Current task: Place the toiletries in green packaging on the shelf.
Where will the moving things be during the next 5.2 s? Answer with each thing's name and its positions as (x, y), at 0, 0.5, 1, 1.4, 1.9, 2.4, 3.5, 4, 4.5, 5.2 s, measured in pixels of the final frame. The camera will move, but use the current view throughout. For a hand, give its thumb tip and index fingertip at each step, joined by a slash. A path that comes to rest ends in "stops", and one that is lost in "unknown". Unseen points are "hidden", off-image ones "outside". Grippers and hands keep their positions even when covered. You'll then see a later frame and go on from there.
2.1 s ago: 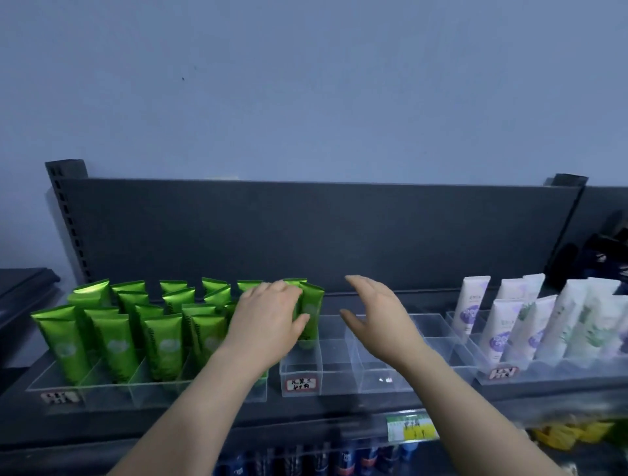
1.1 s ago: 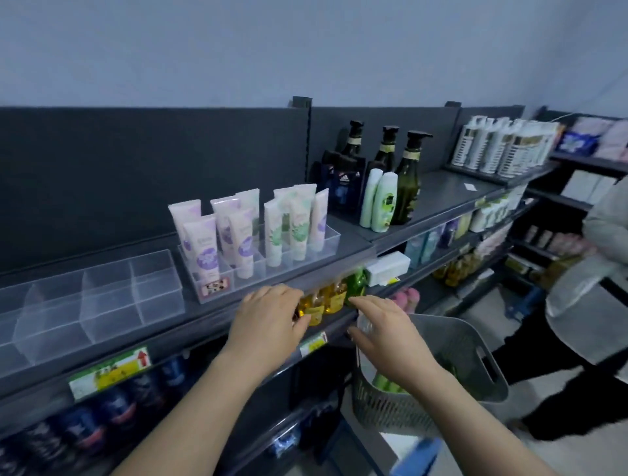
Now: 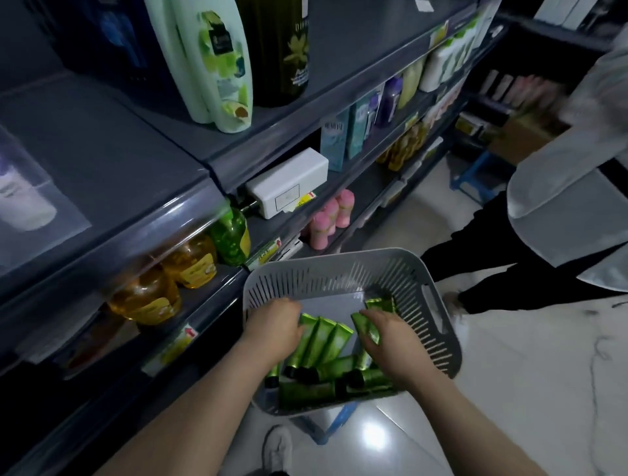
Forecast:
green tube with black cap: (300, 343) (310, 328) (302, 318) (288, 316) (280, 320) (122, 370) hidden hidden hidden hidden
green tube with black cap: (336, 345) (336, 345) (336, 345) (333, 347) (307, 323) (219, 324) hidden hidden hidden hidden
left hand: (304, 322)/(296, 308) (304, 334)/(304, 312) (302, 321)/(301, 308) (294, 313)/(290, 312) (283, 304)/(277, 294) (120, 345)/(106, 357) unknown
right hand: (357, 332)/(359, 307) (353, 326)/(354, 309) (347, 332)/(343, 310) (339, 343)/(337, 326) (316, 313)/(318, 301) (207, 315)/(205, 288) unknown

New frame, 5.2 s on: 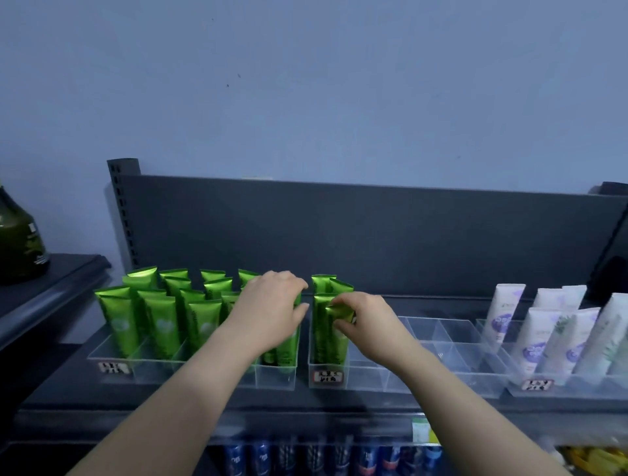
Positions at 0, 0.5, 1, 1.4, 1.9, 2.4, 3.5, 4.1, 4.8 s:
left hand: (312, 298)/(310, 279) (325, 304)/(322, 280) (455, 355)/(450, 323) outside outside outside outside outside outside
right hand: (336, 319)/(328, 303) (347, 316)/(346, 291) (494, 387)/(493, 352) outside outside outside outside outside outside

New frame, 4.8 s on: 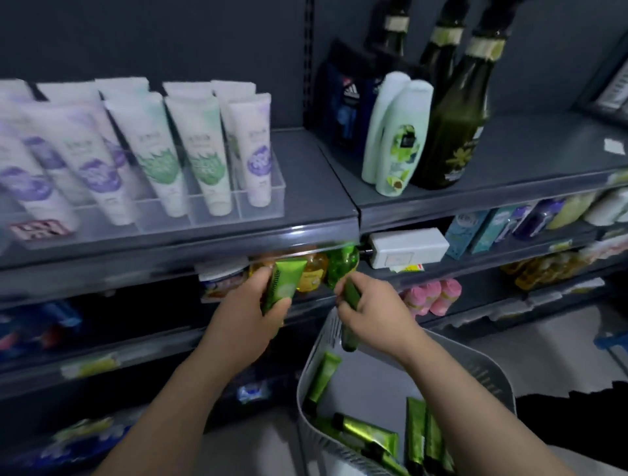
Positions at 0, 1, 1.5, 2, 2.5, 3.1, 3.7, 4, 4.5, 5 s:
green tube with black cap: (282, 287) outside outside outside outside outside stops
green tube with black cap: (350, 314) outside outside outside outside outside outside stops
left hand: (289, 300)/(288, 287) outside outside outside outside outside outside outside (64, 322)/(104, 273) (331, 375)/(335, 349)
right hand: (342, 305)/(338, 297) outside outside outside outside outside outside outside (163, 371)/(191, 328) (407, 430)/(424, 397)

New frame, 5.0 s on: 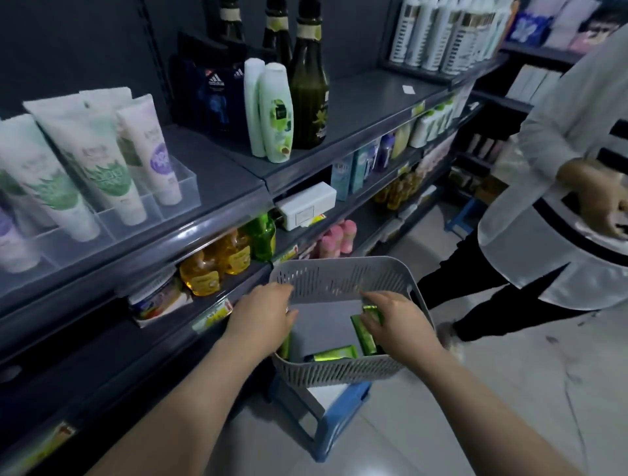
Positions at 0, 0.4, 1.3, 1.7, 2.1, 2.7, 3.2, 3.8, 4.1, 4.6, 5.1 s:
green tube with black cap: (285, 345) (285, 345) (296, 327) (306, 327) (304, 305) (300, 281) (243, 267) outside hidden hidden hidden
green tube with black cap: (364, 335) (364, 335) (364, 335) (365, 334) (358, 339) (343, 296) (290, 251) outside hidden hidden hidden
left hand: (298, 306)/(292, 290) (306, 306)/(303, 297) (291, 336)/(287, 319) (313, 325)/(307, 315) (314, 298)/(309, 293) (309, 266)/(303, 270) (250, 250)/(239, 254) outside unknown
right hand: (360, 313)/(362, 290) (360, 308)/(363, 293) (363, 315)/(365, 305) (361, 320)/(361, 310) (351, 333)/(355, 318) (332, 290)/(344, 287) (271, 262)/(268, 242) outside unknown

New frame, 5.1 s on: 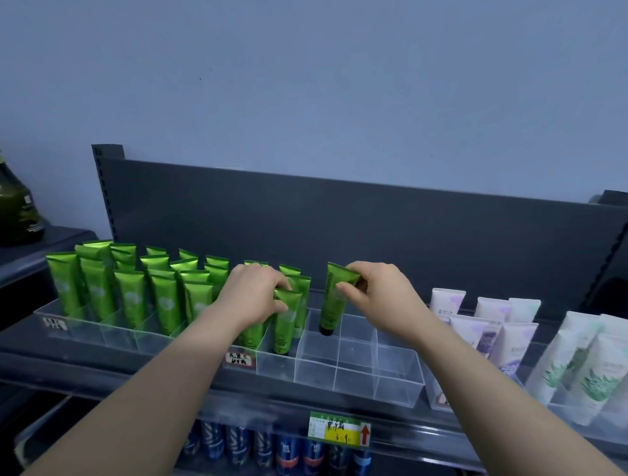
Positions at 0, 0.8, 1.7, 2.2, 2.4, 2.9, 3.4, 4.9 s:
green tube with black cap: (286, 321) (255, 314) (255, 314) hidden hidden hidden hidden hidden
green tube with black cap: (335, 297) (283, 323) stops
left hand: (292, 304)/(291, 282) (266, 267)/(269, 249) (340, 357)/(341, 326) outside outside outside outside outside
right hand: (339, 283)/(346, 290) (288, 310)/(288, 299) (382, 383)/(401, 348) outside outside outside outside outside

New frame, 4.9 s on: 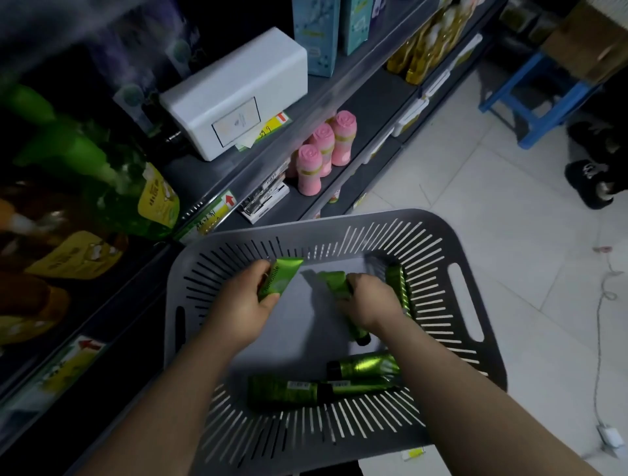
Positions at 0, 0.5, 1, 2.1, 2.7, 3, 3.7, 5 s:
green tube with black cap: (276, 282) (181, 311) hidden hidden hidden hidden hidden hidden
green tube with black cap: (344, 304) (280, 293) hidden hidden hidden hidden hidden hidden
left hand: (277, 292)/(276, 272) (195, 293)/(182, 280) unknown
right hand: (340, 295)/(345, 291) (268, 295)/(292, 282) unknown

